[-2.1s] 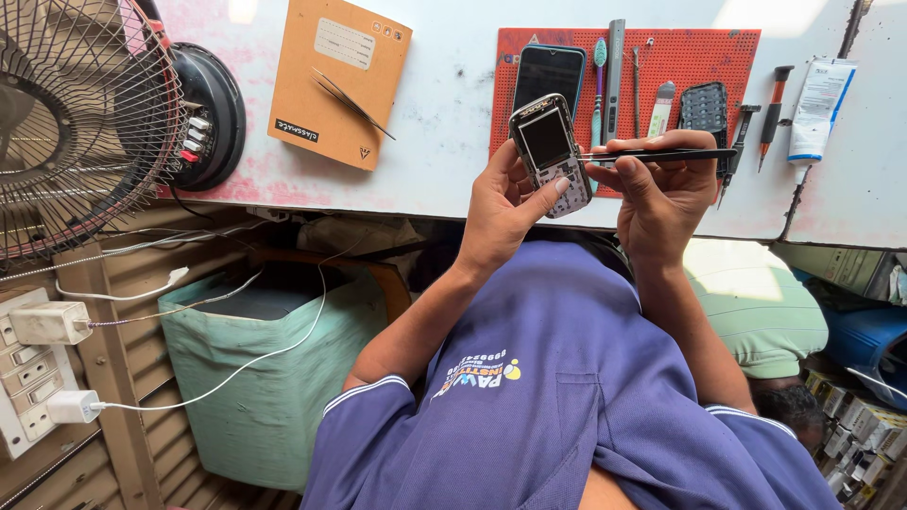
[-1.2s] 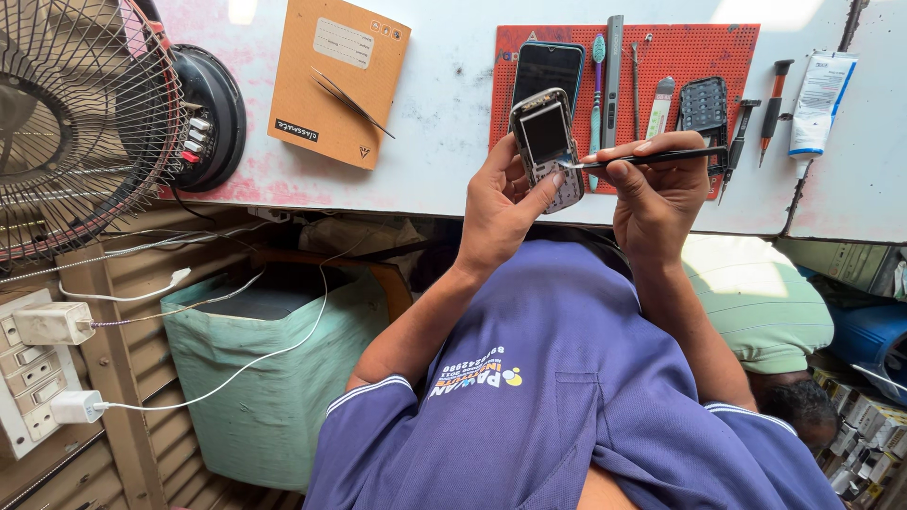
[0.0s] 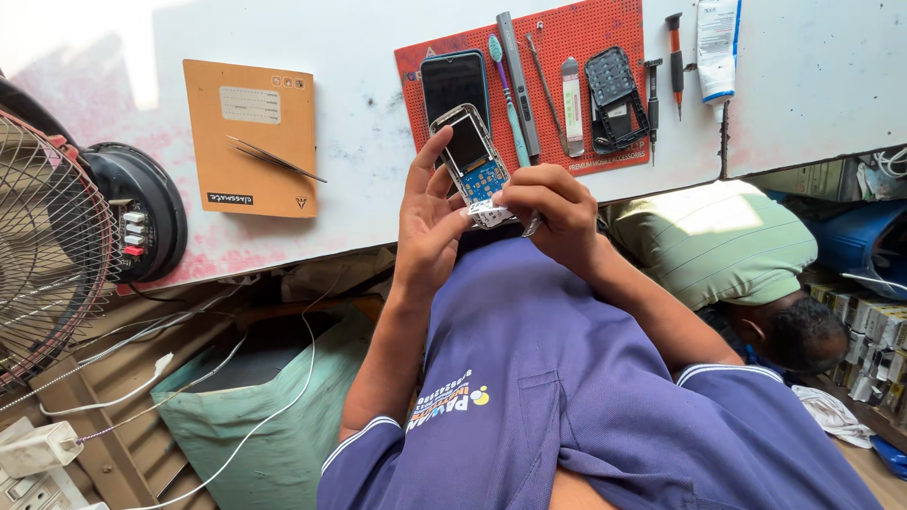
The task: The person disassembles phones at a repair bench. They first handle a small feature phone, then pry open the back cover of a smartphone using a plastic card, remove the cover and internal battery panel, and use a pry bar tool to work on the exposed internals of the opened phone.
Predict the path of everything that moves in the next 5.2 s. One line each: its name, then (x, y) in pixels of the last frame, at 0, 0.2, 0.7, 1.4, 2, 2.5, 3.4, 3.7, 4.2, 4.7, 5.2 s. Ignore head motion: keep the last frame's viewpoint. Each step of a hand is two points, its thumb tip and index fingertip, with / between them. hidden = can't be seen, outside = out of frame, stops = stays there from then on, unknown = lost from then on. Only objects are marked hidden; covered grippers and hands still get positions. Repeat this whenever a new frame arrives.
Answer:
blue feature phone circuit board with screen: (473, 164) (466, 166) (483, 167) (470, 160) (484, 162) (470, 180) (505, 199) (501, 200) (496, 209) (471, 212) (484, 208)
grey feature phone inner frame: (473, 164) (471, 166) (492, 166) (481, 158) (485, 164) (469, 191) (498, 221) (493, 222) (514, 234) (502, 231) (545, 212)
white keypad dome sheet: (489, 214) (476, 218) (512, 241) (680, 175) (688, 164) (690, 170) (695, 185) stops
black tweezers: (533, 224) (514, 250) (562, 277) (711, 168) (684, 194) (697, 115) (592, 210) (575, 219) (585, 198) (645, 198) (608, 190)
left hand: (468, 216)/(442, 129) (469, 194)/(433, 123) (490, 187)/(432, 123) (478, 180)/(439, 124) (491, 183)/(448, 122) (502, 195)/(460, 124) (531, 217)/(482, 142) (526, 220)/(478, 146) (514, 227)/(502, 154) (480, 223)/(492, 158) (491, 213)/(510, 162)
right hand: (510, 199)/(502, 194) (507, 213)/(492, 213) (529, 256)/(526, 251) (679, 172)/(707, 164) (673, 185)/(679, 166) (686, 139)/(692, 103) (565, 210)/(594, 196) (545, 214)/(575, 204) (559, 202)/(587, 181) (598, 200)/(611, 194) (558, 203)/(565, 181)

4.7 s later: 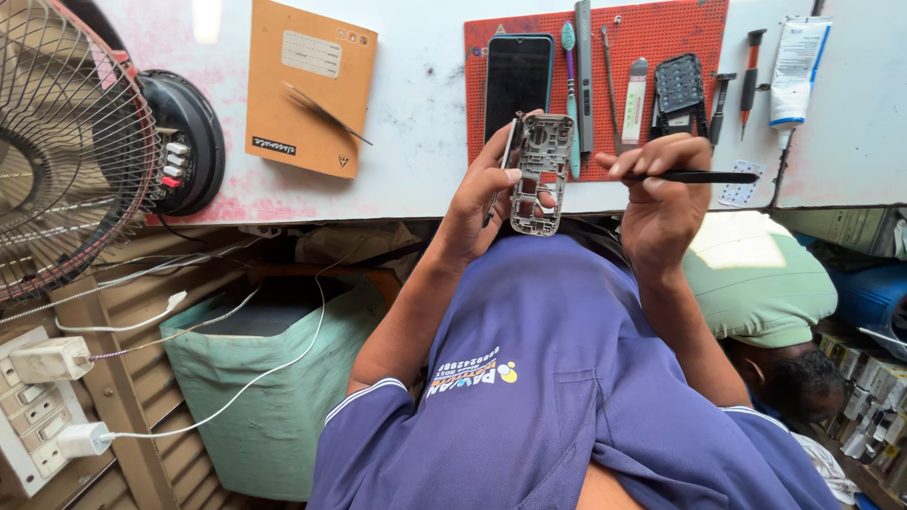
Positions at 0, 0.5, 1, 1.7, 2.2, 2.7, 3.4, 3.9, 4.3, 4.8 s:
blue feature phone circuit board with screen: (503, 167) (516, 167) (496, 159) (485, 161) (478, 160) (479, 166) (497, 174) (505, 187) stops
grey feature phone inner frame: (540, 174) (587, 166) (686, 98) (667, 101) stops
black tweezers: (687, 177) (646, 170) (746, 84) (748, 100) hidden hidden hidden hidden hidden hidden
left hand: (512, 178)/(534, 116) (523, 171)/(551, 125) (485, 161)/(547, 112) (468, 164)/(541, 110) (459, 161)/(533, 100) (459, 160)/(533, 94) (479, 179)/(546, 91) (488, 202)/(554, 104) (492, 206)/(558, 105) (489, 202)/(565, 106)
right hand: (637, 173)/(652, 169) (592, 176)/(603, 155) (711, 98)/(720, 78) (736, 120)/(745, 93) (720, 139)/(736, 107) (594, 203)/(595, 192) (539, 239)/(550, 223) (538, 241)/(548, 227) (541, 242)/(550, 226) (544, 252)/(554, 233)

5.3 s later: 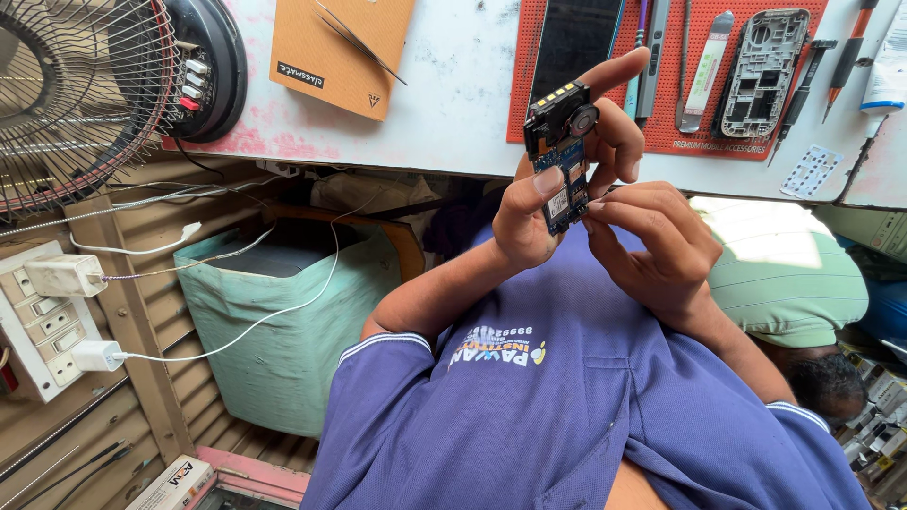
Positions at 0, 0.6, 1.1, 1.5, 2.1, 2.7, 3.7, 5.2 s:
blue feature phone circuit board with screen: (561, 159) (566, 151) (558, 134) (565, 140) (571, 145) (611, 174) (762, 91) (759, 95)
teal smartphone: (577, 45) (577, 45) (577, 45) (577, 45) (577, 45) (577, 45) (577, 45) (549, 66)
left hand: (554, 178)/(626, 61) (558, 166)/(633, 60) (552, 153)/(623, 52) (563, 161)/(635, 55) (563, 169)/(643, 74) (603, 183)/(629, 91) (521, 133)/(544, 89) (562, 101)/(521, 18)
right hand: (588, 214)/(601, 203) (587, 206)/(601, 195) (608, 200)/(617, 165) (599, 205)/(621, 163) (605, 206)/(625, 161) (628, 179)/(648, 137) (785, 88)/(817, 62) (601, 179)/(602, 147)

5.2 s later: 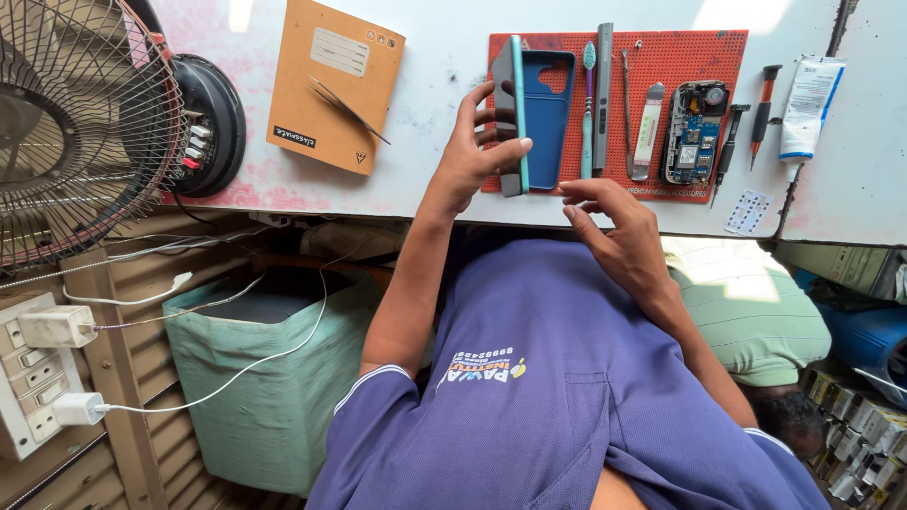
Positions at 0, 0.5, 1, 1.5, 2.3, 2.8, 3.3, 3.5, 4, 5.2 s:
teal smartphone: (512, 116) (488, 140) (490, 148) (462, 171) (387, 208) (435, 199) (440, 207) (432, 203) (424, 217) (445, 195)
flat metal pry tool: (648, 132) (648, 132) (648, 132) (648, 132) (648, 132) (648, 132) (648, 132) (648, 132) (648, 129) (649, 109)
left hand: (528, 146)/(488, 79) (524, 177)/(448, 96) (543, 180)/(452, 105) (522, 193)/(430, 126) (448, 224)/(360, 181) (444, 213)/(418, 163) (454, 220)/(441, 123) (449, 194)/(458, 141) (445, 224)/(442, 211) (482, 224)/(500, 215)
right hand: (567, 212)/(566, 185) (547, 218)/(539, 182) (558, 216)/(550, 183) (538, 228)/(526, 194) (476, 261)/(452, 220) (508, 271)/(495, 232) (615, 189)/(624, 159) (631, 184)/(639, 163) (645, 170)/(663, 145) (629, 130)/(643, 121)

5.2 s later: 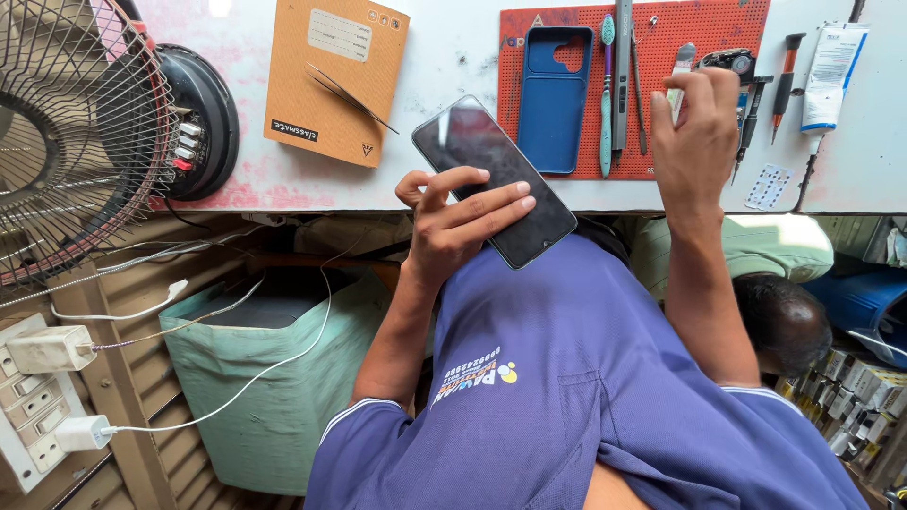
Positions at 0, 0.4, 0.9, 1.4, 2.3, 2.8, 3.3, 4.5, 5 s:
teal smartphone: (495, 181) (491, 132) (474, 145) (454, 144) (470, 144) (471, 144) (471, 142) (472, 132) (488, 120)
flat metal pry tool: (680, 78) (668, 94) stops
small SIM ejector pin: (653, 21) (653, 21) (632, 30) (658, 18) (550, 171) (540, 168) (540, 167) hidden hidden
left hand: (511, 209)/(530, 199) (437, 157)/(410, 114) (493, 172)/(470, 131) (490, 179)/(458, 133) (507, 186)/(481, 140) (510, 185)/(483, 140) (512, 181)/(481, 138) (516, 165)/(480, 131) (527, 153)/(487, 116)
right hand: (651, 102)/(667, 92) (539, 171)/(530, 128) (638, 37)/(637, 31) (670, 32)/(661, 24) (564, 172)/(574, 155) (559, 170)/(576, 155) (560, 173)/(577, 161) (565, 160)/(559, 143) (548, 157)/(543, 144)

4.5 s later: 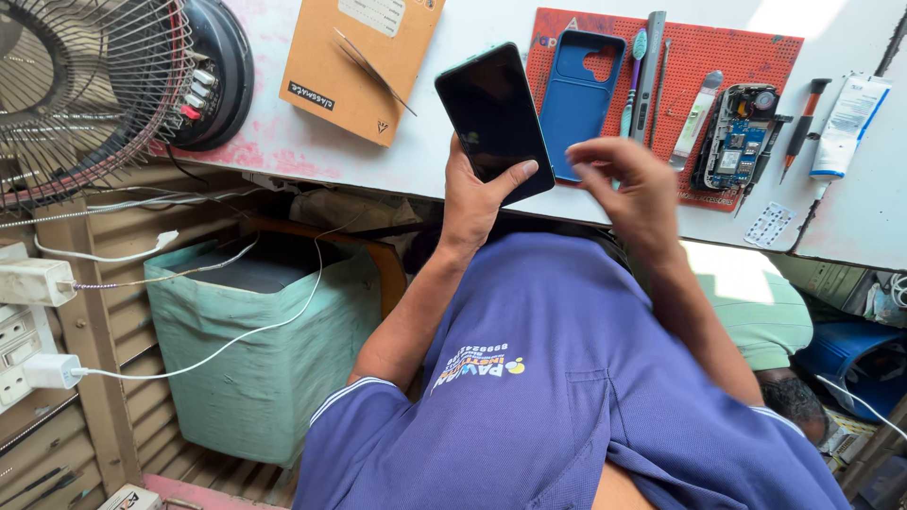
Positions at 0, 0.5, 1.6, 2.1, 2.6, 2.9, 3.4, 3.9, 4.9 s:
teal smartphone: (495, 125) (512, 115) (452, 116) (462, 119) (461, 126) (469, 132) (472, 143) (478, 137) (497, 150)
flat metal pry tool: (697, 120) (697, 120) (697, 120) (694, 112) (686, 109) (724, 186) (654, 207) (629, 198) (611, 202)
SIM card tray: hidden (562, 158) (561, 138) stops
left hand: (533, 165)/(503, 125) (545, 155)/(512, 112) (484, 155)/(461, 105) (488, 163)/(473, 117) (490, 175)/(481, 138) (502, 185)/(496, 148) (516, 199)/(506, 156) (527, 196)/(509, 154) (540, 200)/(522, 165)
right hand: (582, 167)/(579, 149) (565, 162)/(562, 148) (682, 116)/(688, 102) (662, 156)/(688, 129) (683, 146)/(694, 141) (650, 196)/(669, 188) (581, 222)/(597, 204) (579, 218)/(592, 200) (572, 204)/(581, 189)

